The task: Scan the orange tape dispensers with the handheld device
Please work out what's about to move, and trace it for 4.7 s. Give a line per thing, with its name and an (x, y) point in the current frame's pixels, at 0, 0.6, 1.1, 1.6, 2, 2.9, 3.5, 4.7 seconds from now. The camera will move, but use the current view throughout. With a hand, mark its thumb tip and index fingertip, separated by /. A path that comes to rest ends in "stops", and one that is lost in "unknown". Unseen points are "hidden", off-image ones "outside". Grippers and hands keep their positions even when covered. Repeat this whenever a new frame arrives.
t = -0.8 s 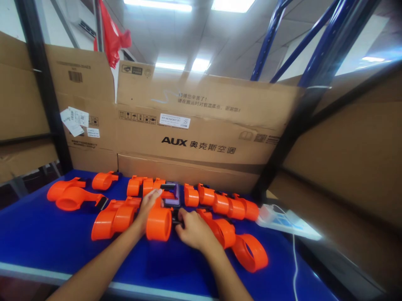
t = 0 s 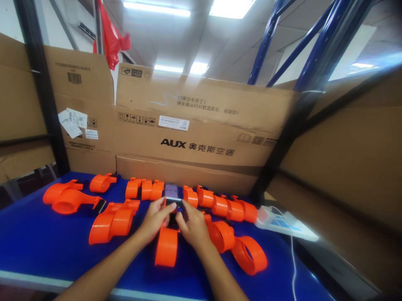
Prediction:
orange tape dispenser: (167, 240) (165, 237) (166, 234) (163, 235) (163, 235) (160, 231) (162, 236) (159, 230)
left hand: (175, 204)/(175, 205) (172, 201)/(172, 203) (171, 198)/(172, 202) (171, 199)/(171, 204) (170, 199)/(170, 204) (166, 195)/(166, 204) (171, 200)/(171, 203) (166, 195)/(164, 202)
right hand: (180, 211)/(177, 201) (177, 210)/(174, 199) (179, 212)/(176, 195) (178, 213)/(175, 197) (178, 211)/(176, 198) (191, 200)/(189, 205) (182, 208)/(177, 198) (179, 207)/(176, 205)

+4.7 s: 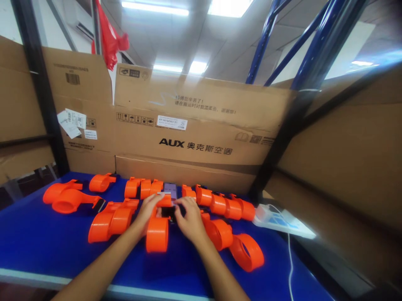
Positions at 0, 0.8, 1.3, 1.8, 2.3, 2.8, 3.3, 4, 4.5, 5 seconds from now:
orange tape dispenser: (158, 228) (158, 233) (145, 218) (155, 211) (165, 204) (159, 199) (113, 184) (84, 199) stops
orange tape dispenser: (70, 200) (70, 200) (70, 200) (70, 200) (70, 200) (70, 200) (66, 206) (70, 197) (121, 186) (166, 202)
left hand: (165, 194)/(163, 200) (170, 197)/(167, 200) (150, 181)/(152, 193) unknown
right hand: (178, 205)/(174, 204) (178, 199)/(177, 198) (182, 201)/(181, 203) (173, 208)/(170, 200) (167, 220)/(172, 192) (163, 210)/(167, 189) (108, 188)/(117, 177) (110, 188)/(110, 189) (144, 176)/(142, 171) (175, 186)/(170, 180)

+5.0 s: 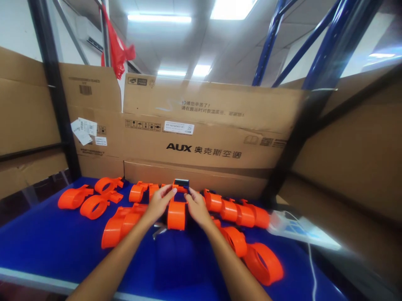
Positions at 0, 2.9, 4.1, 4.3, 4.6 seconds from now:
orange tape dispenser: (177, 211) (169, 227) (176, 244) (174, 240) (172, 237)
left hand: (177, 189)/(179, 185) (167, 195)/(167, 200) (181, 206)/(180, 205) (178, 202)/(178, 203) (177, 201)/(176, 201)
right hand: (184, 192)/(179, 185) (187, 217)/(184, 219) (186, 213)/(183, 201) (184, 212)/(183, 199) (186, 214)/(182, 198)

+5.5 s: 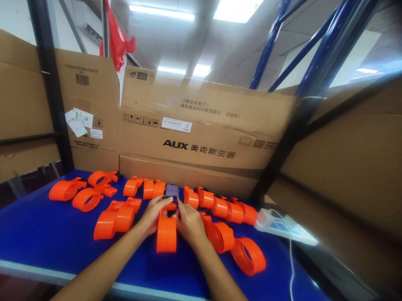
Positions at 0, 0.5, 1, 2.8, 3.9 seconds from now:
left hand: (174, 198)/(173, 198) (175, 200)/(174, 202) (169, 196)/(169, 198) (165, 191)/(164, 197) (169, 195)/(166, 197)
right hand: (179, 211)/(176, 197) (180, 208)/(178, 203) (190, 201)/(187, 200) (180, 203)/(175, 199) (183, 198)/(183, 199)

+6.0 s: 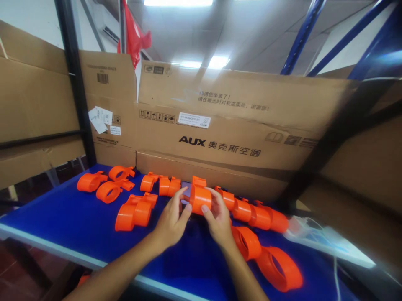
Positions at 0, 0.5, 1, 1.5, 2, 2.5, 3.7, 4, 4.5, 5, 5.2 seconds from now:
orange tape dispenser: (200, 196) (161, 213) (157, 216) (153, 214) stops
orange tape dispenser: (120, 173) (124, 173) (125, 162) (174, 169) (203, 193) (195, 210) (192, 221) (193, 222) (193, 222) (178, 211) (180, 212)
left hand: (191, 209)/(188, 190) (133, 168)/(126, 160) (129, 163)/(129, 159) (177, 171)/(178, 161) (188, 178)/(194, 171) (185, 183)/(188, 184) (194, 194)/(194, 187) (195, 195)/(194, 187) (192, 192)/(192, 190) (174, 179)/(179, 188) (177, 182)/(178, 194)
right hand: (203, 204)/(206, 188) (166, 211)/(165, 201) (156, 224)/(160, 206) (200, 191)/(201, 185) (217, 187)/(220, 183) (204, 190)/(201, 184) (202, 203)/(203, 210) (203, 202)/(202, 209) (202, 202)/(200, 205) (199, 206)/(195, 202) (194, 212)/(192, 213)

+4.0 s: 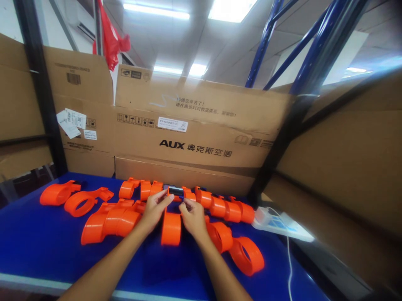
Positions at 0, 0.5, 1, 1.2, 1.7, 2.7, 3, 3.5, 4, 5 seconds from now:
orange tape dispenser: (171, 223) (171, 223) (157, 214) (159, 215) (168, 221) (169, 231) (166, 230) (166, 228) (165, 229) (162, 234)
left hand: (174, 196)/(174, 189) (170, 193)/(171, 191) (154, 182)/(159, 191) (157, 185)/(158, 197) (169, 191)/(169, 192) (175, 197)/(174, 199) (172, 194)/(171, 198) (172, 193)/(170, 201) (173, 194)/(171, 202) (173, 195)/(174, 202)
right hand: (182, 203)/(181, 210) (181, 202)/(179, 206) (179, 207)/(175, 203) (174, 213)/(172, 215) (180, 201)/(183, 187) (180, 205)/(178, 193) (178, 205)/(178, 191) (181, 206)/(177, 191) (181, 207)/(176, 193) (191, 199)/(185, 202)

